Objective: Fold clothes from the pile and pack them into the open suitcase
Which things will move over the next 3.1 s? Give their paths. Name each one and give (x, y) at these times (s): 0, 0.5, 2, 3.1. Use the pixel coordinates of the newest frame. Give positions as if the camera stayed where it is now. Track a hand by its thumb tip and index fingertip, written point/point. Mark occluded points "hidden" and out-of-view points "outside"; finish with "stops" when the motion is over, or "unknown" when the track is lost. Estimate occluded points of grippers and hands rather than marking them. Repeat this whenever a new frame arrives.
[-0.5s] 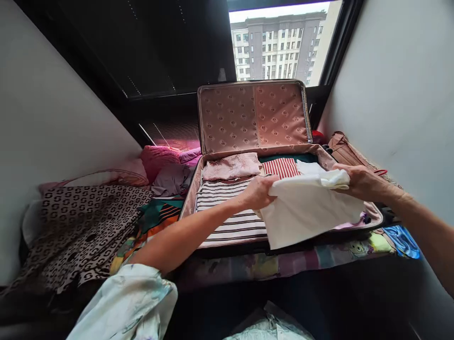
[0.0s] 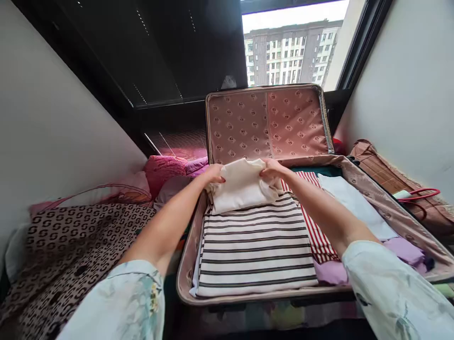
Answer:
white folded garment: (240, 188) (241, 194) (110, 308) outside
cream folded garment: (270, 192) (247, 176) (148, 322) hidden
black-and-white striped shirt: (254, 247) (254, 247) (254, 247) (257, 235)
left hand: (225, 182)/(227, 177) (228, 187)/(231, 181) (122, 308)/(113, 300) (219, 247)/(208, 236)

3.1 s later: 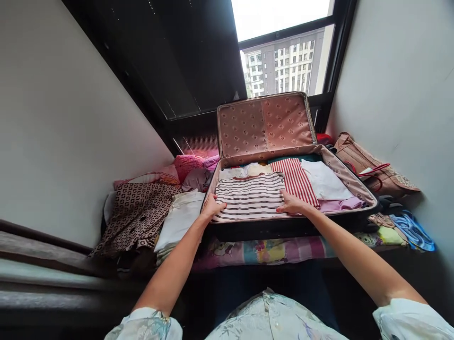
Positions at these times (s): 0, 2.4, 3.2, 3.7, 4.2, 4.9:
black-and-white striped shirt: (250, 196) (179, 201) (174, 220) stops
beige folded garment: (257, 169) (257, 169) (257, 169) (260, 182) (238, 173) (231, 189)
left hand: (225, 204)/(218, 198) (175, 216)/(173, 210) (242, 192)/(240, 192) (263, 176)/(262, 177) (242, 171)/(243, 163) (243, 196)/(239, 187)

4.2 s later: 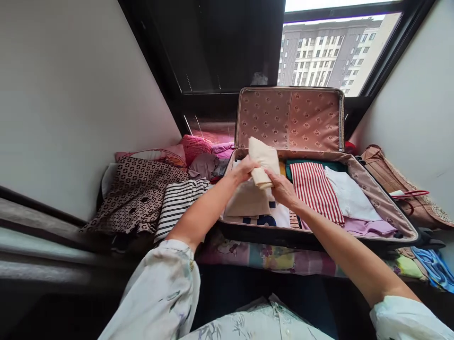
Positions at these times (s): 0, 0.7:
beige folded garment: (260, 170) (246, 185)
left hand: (264, 168)/(265, 160) (259, 195)/(253, 184)
right hand: (272, 186)/(263, 173) (302, 220)/(302, 200)

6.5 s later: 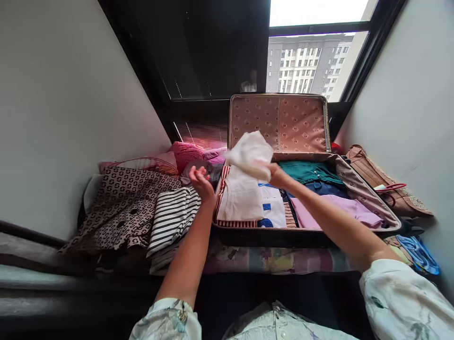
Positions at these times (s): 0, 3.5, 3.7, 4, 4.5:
red-and-white striped shirt: (223, 184) hidden (203, 188) stops
white jersey with blue 15: (271, 208) (271, 208) (271, 208) (271, 208) (253, 209)
right hand: (255, 177)/(249, 165) (259, 184)/(257, 182) (259, 184)/(257, 182) (263, 180)/(262, 179) (266, 202)/(267, 196)

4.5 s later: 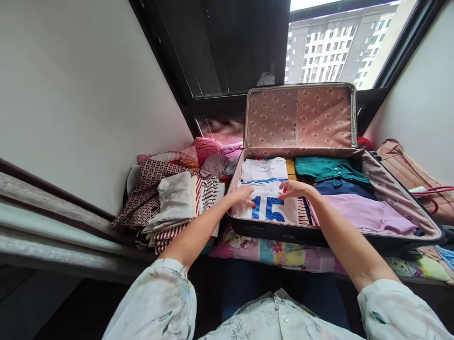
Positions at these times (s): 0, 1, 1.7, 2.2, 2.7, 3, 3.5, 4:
white jersey with blue 15: (266, 203) (266, 194) (266, 190) (264, 179) (265, 143) (269, 167) (268, 165) (265, 163)
white folded T-shirt: (264, 169) (264, 169) (264, 169) (264, 169) (264, 169) (264, 169) (255, 159) (256, 156)
left hand: (258, 206)/(259, 195) (252, 208)/(260, 191) (255, 200)/(261, 192) (256, 191)/(259, 180) (255, 152)/(260, 146) (259, 183)/(264, 169) (260, 173)/(263, 167) (254, 170)/(260, 161)
right hand: (279, 197)/(280, 191) (287, 207)/(275, 192) (285, 205)/(270, 187) (280, 178)/(268, 172) (284, 153)/(275, 142) (280, 183)/(272, 169) (277, 176)/(273, 164) (280, 165)/(275, 160)

